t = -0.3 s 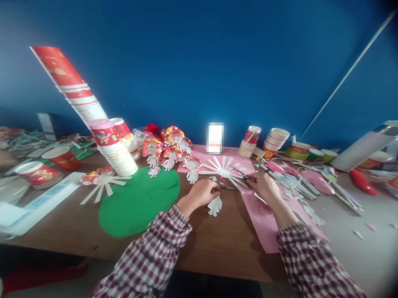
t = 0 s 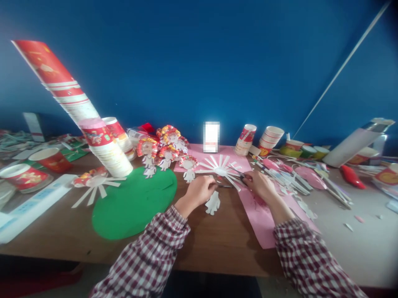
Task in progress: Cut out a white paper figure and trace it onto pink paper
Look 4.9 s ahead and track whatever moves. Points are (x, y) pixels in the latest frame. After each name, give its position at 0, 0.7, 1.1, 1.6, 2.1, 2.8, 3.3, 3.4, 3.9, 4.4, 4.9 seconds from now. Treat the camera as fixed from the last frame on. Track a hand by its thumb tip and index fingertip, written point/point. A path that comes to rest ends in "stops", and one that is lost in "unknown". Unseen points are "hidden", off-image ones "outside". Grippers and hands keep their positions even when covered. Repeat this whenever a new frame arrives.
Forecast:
white paper figure cutout: (213, 203) (216, 202) (218, 204) (213, 199) (214, 201) (212, 195) (213, 196) (213, 197) (214, 197) (214, 197) (204, 190)
black and clear pen: (224, 186) (211, 185) (213, 187) (214, 181) (223, 185) (236, 169) (242, 176) (235, 181) (234, 180) (279, 193) (246, 254)
pink paper sheet with scribbles: (264, 213) (264, 213) (264, 213) (264, 213) (264, 213) (264, 213) (264, 213) (264, 213) (264, 213) (264, 211) (243, 230)
left hand: (216, 185)/(217, 186) (216, 203)/(220, 205) (217, 205)/(218, 202) (211, 196)/(211, 194) (210, 196)/(211, 194) (214, 204)/(216, 204) (218, 212)/(220, 209) (217, 213)/(220, 209) (216, 213)/(219, 209) (216, 212)/(217, 212) (209, 201)/(211, 201)
right hand: (244, 178)/(244, 178) (222, 186)/(219, 183) (220, 189)/(220, 190) (220, 183)/(215, 187) (224, 183)/(221, 174) (233, 175)/(229, 169) (233, 175)/(230, 173) (232, 175)/(229, 177) (232, 173)/(225, 176) (267, 187)/(262, 183) (243, 260)/(234, 249)

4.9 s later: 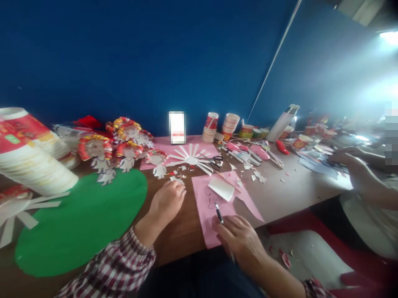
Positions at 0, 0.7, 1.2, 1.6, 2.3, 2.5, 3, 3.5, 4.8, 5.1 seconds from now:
white paper figure cutout: (177, 181) (176, 182) (176, 182) (168, 183) (158, 190) (154, 190) (190, 192) (191, 190) stops
black and clear pen: (223, 225) (231, 190) (237, 180) (237, 178) (219, 205) (219, 206) (220, 207) (220, 206) (216, 185) (205, 170)
pink paper sheet with scribbles: (218, 207) (210, 200) (209, 200) (201, 202) (198, 204) (198, 207) (201, 209) stops
curved white paper cup scrap: (221, 189) (221, 189) (246, 166) stops
left hand: (184, 190)/(186, 190) (188, 199)/(188, 189) (188, 199)/(187, 189) (179, 201)/(179, 190) (161, 203)/(165, 199) (157, 199)/(160, 197) (196, 204)/(198, 201) (194, 204)/(196, 202) (195, 204)/(198, 196) (196, 202)/(198, 195)
right hand: (221, 230)/(212, 225) (227, 196)/(223, 190) (236, 179)/(232, 175) (234, 176)/(232, 174) (215, 214)/(208, 203) (215, 214)/(207, 203) (216, 214)/(208, 205) (215, 214)/(209, 206) (212, 186)/(201, 180) (202, 169)/(196, 171)

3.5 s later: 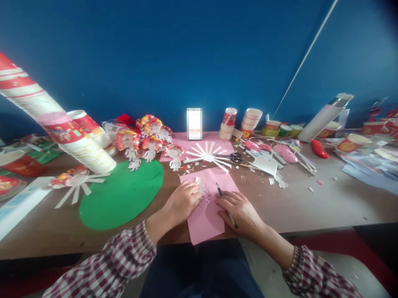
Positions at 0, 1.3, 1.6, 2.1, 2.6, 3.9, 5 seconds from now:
black and clear pen: (226, 204) (222, 183) (215, 167) (216, 170) stops
left hand: (201, 198)/(203, 197) (203, 199)/(207, 192) (204, 197)/(207, 191) (203, 193)/(206, 191) (203, 194)/(205, 190) (202, 194)/(205, 187) (202, 194)/(205, 187)
right hand: (221, 211)/(215, 202) (218, 184)/(209, 177) (211, 166)/(206, 168) (209, 171)/(210, 174) (207, 173)/(207, 173) stops

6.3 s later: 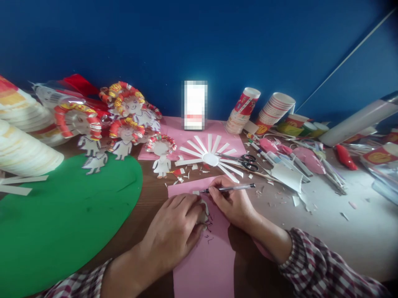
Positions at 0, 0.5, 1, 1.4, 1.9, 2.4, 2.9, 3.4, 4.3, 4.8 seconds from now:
white paper figure cutout: (203, 205) (201, 210) (197, 205) (199, 201) (195, 202) (198, 201) (194, 201) (192, 203) stops
black and clear pen: (228, 189) (240, 178) (252, 184) (245, 197) (239, 199) (234, 200) (234, 199) (244, 195) (255, 203) (249, 196)
left hand: (201, 223)/(206, 209) (202, 224)/(207, 207) (189, 201)/(194, 193) (191, 203)/(190, 192) (189, 200)/(192, 192) (194, 206)/(190, 193) (188, 204)/(190, 195) (187, 202)/(190, 193) (179, 193)/(181, 187) (183, 196)/(182, 193)
right hand: (212, 188)/(211, 191) (228, 173)/(221, 175) (237, 172)/(227, 171) (228, 183)/(221, 176) (227, 182)/(217, 171) (219, 190)/(217, 174) (219, 189)/(219, 173) (235, 179)/(227, 164) (244, 188)/(247, 166) (239, 185)/(245, 166)

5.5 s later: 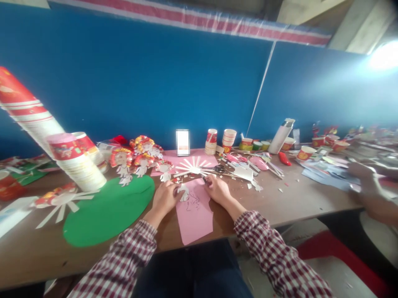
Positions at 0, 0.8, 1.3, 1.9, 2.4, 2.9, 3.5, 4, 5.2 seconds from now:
black-handled scissors: hidden (216, 169) (218, 168) (201, 173) (199, 178) stops
white paper figure cutout: (183, 193) (181, 190) (185, 174) (183, 173) (185, 171) (187, 171) stops
black and clear pen: (207, 182) (210, 190) stops
left hand: (184, 191)/(181, 187) (179, 187)/(181, 181) (184, 170)/(182, 168) (182, 172)/(180, 168) (185, 170)/(184, 169) (187, 171)/(186, 169) stops
right hand: (206, 185)/(206, 180) (219, 170)/(215, 167) (222, 168)/(218, 166) (201, 177)/(198, 168) (196, 182)/(195, 178) (195, 183)/(192, 179) stops

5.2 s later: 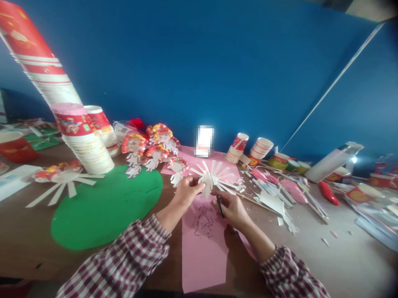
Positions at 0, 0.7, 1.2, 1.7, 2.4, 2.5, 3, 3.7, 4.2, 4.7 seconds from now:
black-handled scissors: (218, 199) (218, 199) (218, 199) (218, 200) (223, 191) (227, 188) (246, 179) (242, 184) (241, 186) (250, 191)
right hand: (212, 203)/(210, 194) (212, 204)/(210, 194) (213, 204)/(210, 194) (213, 204)/(210, 195) (219, 193)/(219, 187) (223, 191)/(226, 183) (244, 186)/(248, 175) (244, 186)/(244, 180) (247, 187)/(243, 187) (266, 197)/(266, 189)

